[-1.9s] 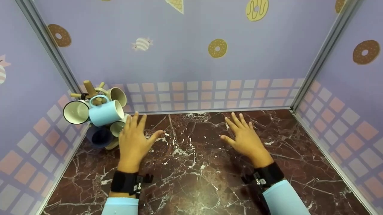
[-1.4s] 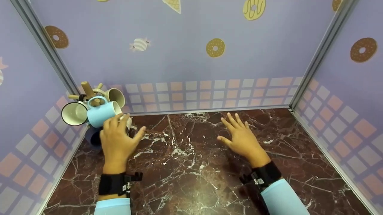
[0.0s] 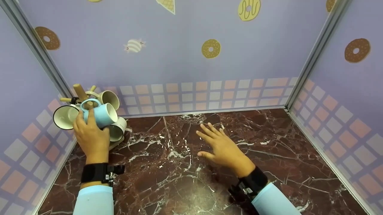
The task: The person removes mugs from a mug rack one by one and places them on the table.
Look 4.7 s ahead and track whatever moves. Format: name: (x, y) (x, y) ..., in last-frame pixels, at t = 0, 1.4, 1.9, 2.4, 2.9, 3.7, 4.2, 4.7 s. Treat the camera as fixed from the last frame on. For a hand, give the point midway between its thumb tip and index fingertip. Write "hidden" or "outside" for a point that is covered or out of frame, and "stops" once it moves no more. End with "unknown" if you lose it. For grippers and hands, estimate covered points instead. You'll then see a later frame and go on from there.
light blue mug: (102, 115) (124, 115) (158, 115) (179, 127) (191, 138) (193, 142) (191, 138) (190, 136)
left hand: (98, 115) (120, 115) (157, 116) (178, 128) (187, 136) (184, 134) (181, 127) (179, 127)
right hand: (195, 140) (198, 136) (198, 136) (201, 130) (204, 125) (203, 139) (205, 136) (206, 136)

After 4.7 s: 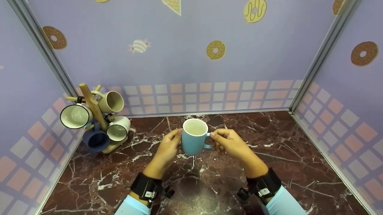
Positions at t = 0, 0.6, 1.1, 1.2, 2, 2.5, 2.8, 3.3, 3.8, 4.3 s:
light blue mug: (194, 137) (206, 127) (238, 115) (244, 115) (269, 122) (275, 125) stops
left hand: (183, 128) (188, 129) (210, 145) (212, 148) (226, 166) (231, 174) (231, 176) (230, 177) (228, 175) (220, 165)
right hand: (210, 137) (219, 128) (248, 117) (253, 117) (275, 123) (281, 127) (281, 128) (284, 128) (283, 129) (287, 120)

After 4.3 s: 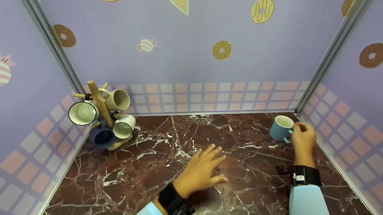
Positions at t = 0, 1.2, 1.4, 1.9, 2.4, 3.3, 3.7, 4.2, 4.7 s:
beige mug: (118, 100) (118, 100) (118, 100) (118, 100) (118, 100) (118, 100) (118, 101) (118, 105) (114, 110)
left hand: (225, 164) (165, 115) (146, 106) (102, 85) (87, 84) (93, 81) (94, 81) (94, 83) (93, 85)
right hand: (293, 121) (214, 123) (211, 125) (202, 134) (192, 145) unknown

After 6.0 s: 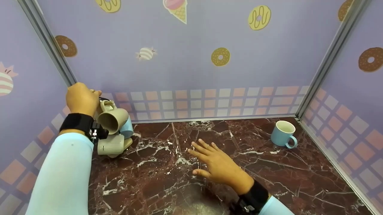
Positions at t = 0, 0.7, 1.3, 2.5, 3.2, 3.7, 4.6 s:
beige mug: (113, 120) (109, 122) (108, 122) (106, 122) stops
left hand: (96, 90) (92, 91) (96, 90) (86, 90) (88, 114) (91, 115) (93, 114)

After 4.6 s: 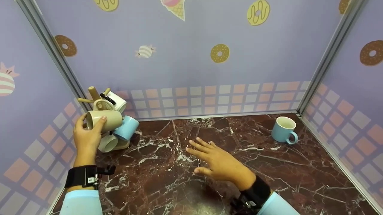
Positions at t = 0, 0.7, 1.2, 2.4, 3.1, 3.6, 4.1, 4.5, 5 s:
beige mug: (105, 120) (121, 122) (159, 124) (191, 143) (194, 145) (207, 135) (231, 122) (246, 122) (260, 124)
left hand: (94, 112) (114, 112) (158, 118) (196, 141) (197, 142) (194, 135) (214, 151) (224, 162) (228, 169)

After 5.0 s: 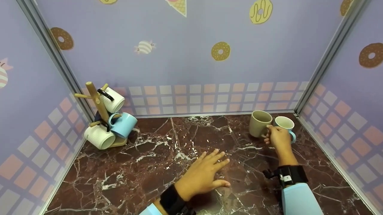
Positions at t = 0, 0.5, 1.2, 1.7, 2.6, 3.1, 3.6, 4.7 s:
left hand: (227, 168) (228, 171) (228, 173) (226, 173) (215, 157) (197, 138) (178, 126) (133, 117)
right hand: (265, 126) (267, 129) (268, 132) (267, 131) (249, 119) (229, 117) (214, 123) (192, 144)

